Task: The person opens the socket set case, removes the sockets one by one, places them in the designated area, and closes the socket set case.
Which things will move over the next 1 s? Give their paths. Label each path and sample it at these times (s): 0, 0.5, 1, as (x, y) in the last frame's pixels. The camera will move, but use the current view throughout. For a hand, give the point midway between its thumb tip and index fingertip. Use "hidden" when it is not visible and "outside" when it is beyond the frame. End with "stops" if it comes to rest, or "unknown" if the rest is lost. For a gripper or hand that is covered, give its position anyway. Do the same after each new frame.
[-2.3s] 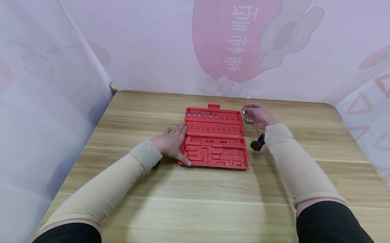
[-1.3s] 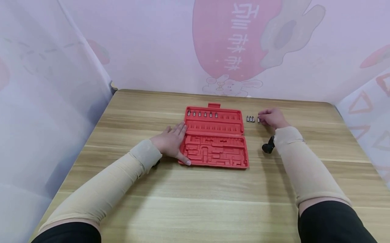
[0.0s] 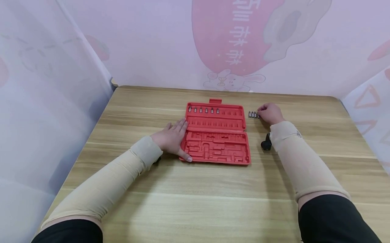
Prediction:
right hand: (250, 112) (245, 105) unknown

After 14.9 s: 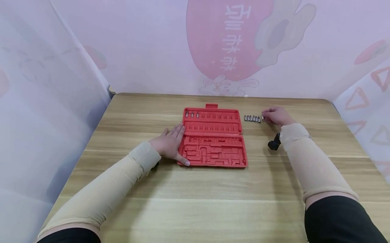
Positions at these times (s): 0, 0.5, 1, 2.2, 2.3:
right hand: (254, 114) (253, 116) (253, 117) (247, 108) (240, 106)

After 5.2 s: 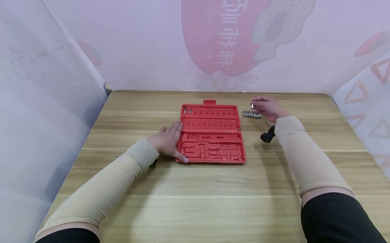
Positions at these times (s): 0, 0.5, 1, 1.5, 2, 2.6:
small metal bit socket: (252, 106) (265, 113) (264, 115) (263, 116) (263, 116) hidden
right hand: (243, 102) (254, 110) (255, 113) (254, 113) (252, 107) (217, 101)

